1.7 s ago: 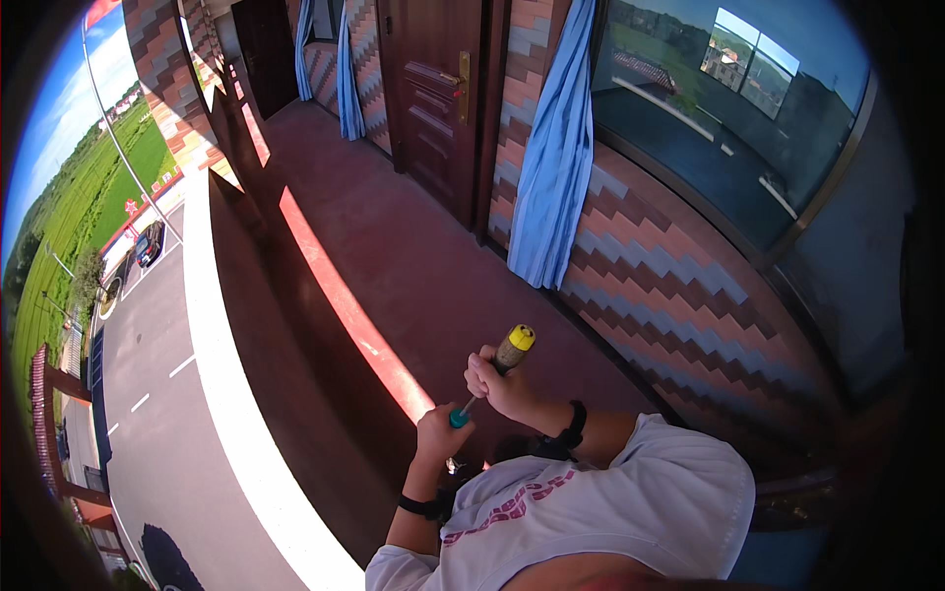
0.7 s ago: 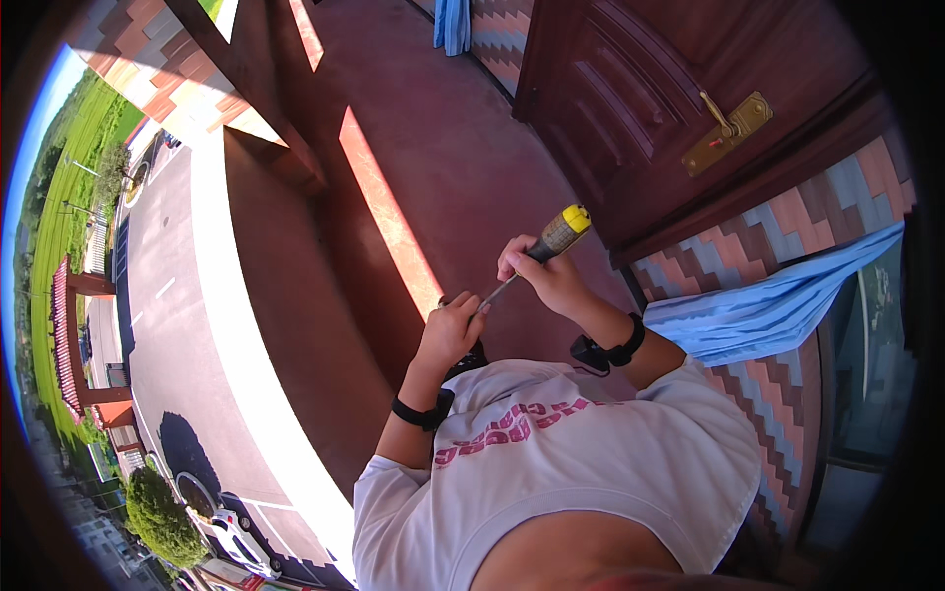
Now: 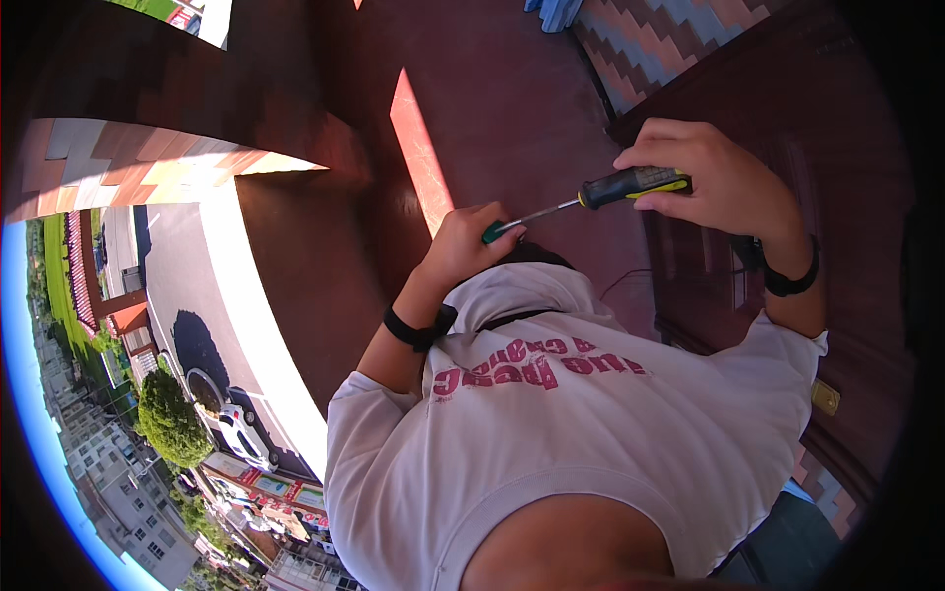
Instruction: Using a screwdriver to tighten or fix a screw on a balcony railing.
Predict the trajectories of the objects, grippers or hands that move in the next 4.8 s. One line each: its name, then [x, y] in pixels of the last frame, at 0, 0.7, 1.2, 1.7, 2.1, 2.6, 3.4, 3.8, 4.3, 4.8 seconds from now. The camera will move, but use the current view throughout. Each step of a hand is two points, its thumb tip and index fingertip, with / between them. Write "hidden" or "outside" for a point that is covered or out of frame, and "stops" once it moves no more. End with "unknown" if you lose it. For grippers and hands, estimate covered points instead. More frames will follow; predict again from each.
yellow and black screwdriver: [594, 194] outside outside outside outside outside hidden hidden hidden hidden
clear plastic water bottle: hidden [376, 16] outside outside outside outside hidden hidden hidden hidden
teal bottle cap: [493, 232] outside outside outside hidden hidden outside outside stops
left hand: [519, 232]/[498, 228] outside outside outside outside outside outside outside stops
right hand: [645, 206]/[623, 165] outside outside outside outside outside unknown

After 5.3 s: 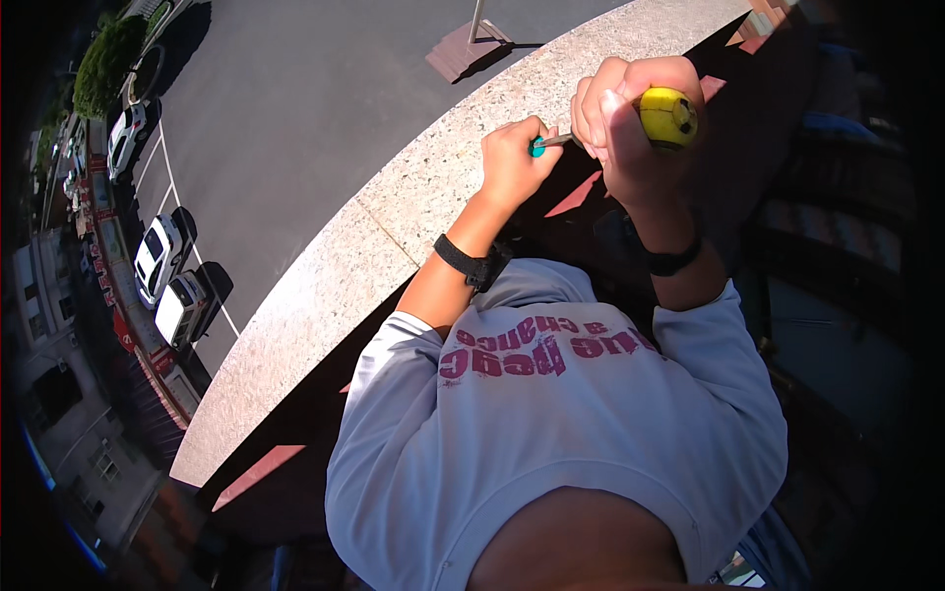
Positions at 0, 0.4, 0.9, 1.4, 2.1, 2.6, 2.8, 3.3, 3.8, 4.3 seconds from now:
yellow and black screwdriver: [613, 130] [616, 130] [598, 157] [599, 113] [608, 130] [605, 141] [609, 134] [691, 121] [637, 131] [625, 140]
left hand: [557, 137]/[541, 142] [555, 140]/[541, 142] [565, 143]/[553, 134] [549, 140]/[537, 142] [558, 145]/[543, 144] [564, 139]/[547, 143] [565, 153]/[547, 141] [561, 159]/[545, 141] stops
right hand: [595, 93]/[621, 80] [582, 95]/[609, 82] [549, 139]/[571, 121] [606, 52]/[634, 49] [609, 138]/[633, 123] [580, 151]/[607, 107] [633, 135]/[647, 86] [736, 153]/[765, 105] [697, 153]/[704, 108] [683, 135]/[647, 108]

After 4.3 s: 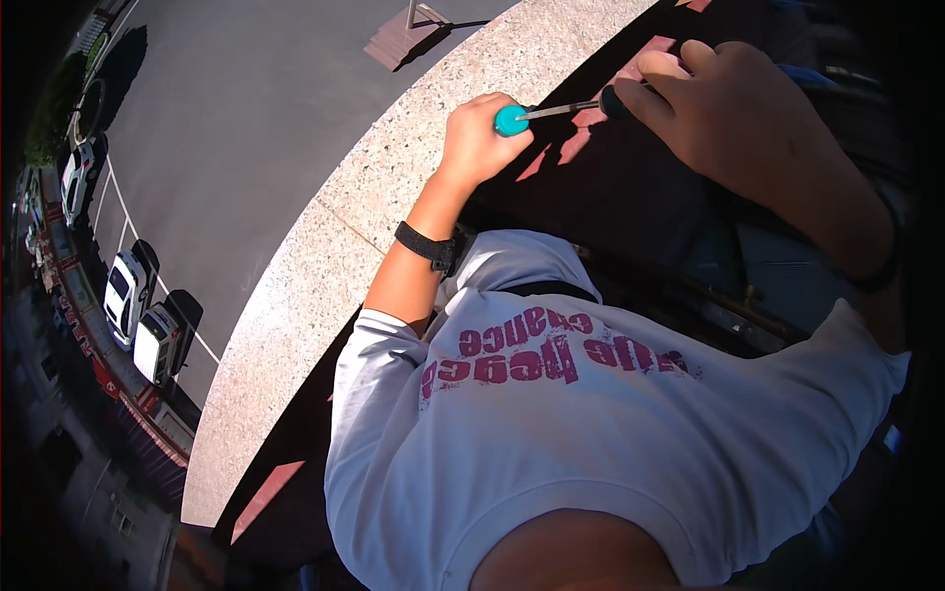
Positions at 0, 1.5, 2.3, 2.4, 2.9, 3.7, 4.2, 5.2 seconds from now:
yellow and black screwdriver: [613, 102] [478, 174] [525, 42] [522, 53] [568, 37] [609, 29] [604, 36] [590, 28]
teal bottle cap: [511, 121] [482, 126] [527, 76] [533, 70] [550, 53] [540, 57] [535, 60] [549, 53]
left hand: [523, 129]/[516, 116] [505, 160]/[504, 133] [481, 122]/[466, 110] [481, 117]/[458, 105] [476, 114]/[401, 97] [538, 68]/[521, 48] [534, 68]/[524, 56] [553, 65]/[541, 53]
right hand: [672, 95]/[635, 68] [518, 167]/[494, 147] [539, 49]/[537, 39] [533, 59]/[531, 49] [576, 51]/[569, 22] [623, 32]/[611, 35] [619, 33]/[604, 39] [603, 21]/[596, 27]

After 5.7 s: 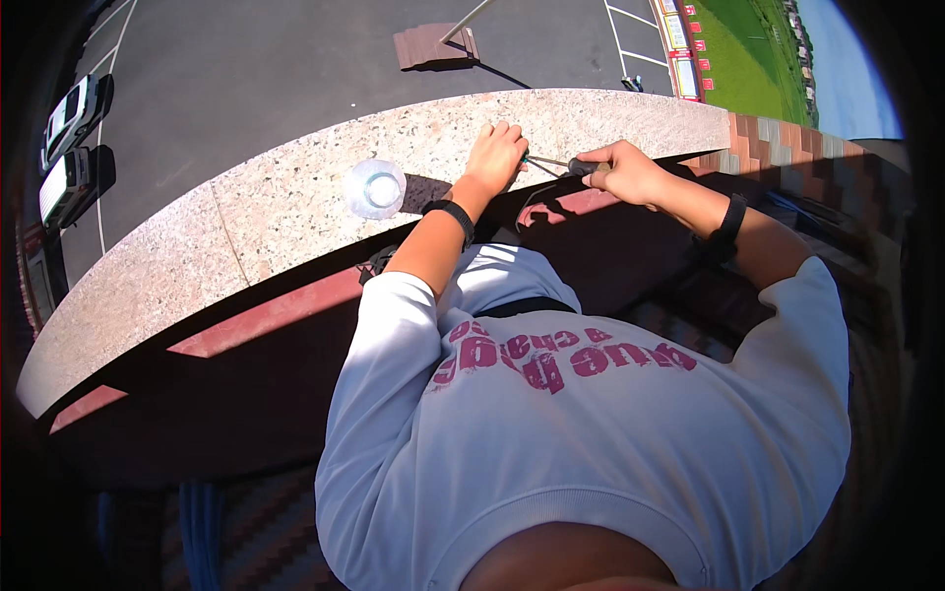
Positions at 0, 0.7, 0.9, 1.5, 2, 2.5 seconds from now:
right hand: [591, 173]/[577, 157] [582, 157]/[577, 160] [578, 166]/[566, 153] [588, 164]/[576, 158] [584, 160]/[572, 154] [580, 178]/[573, 162]

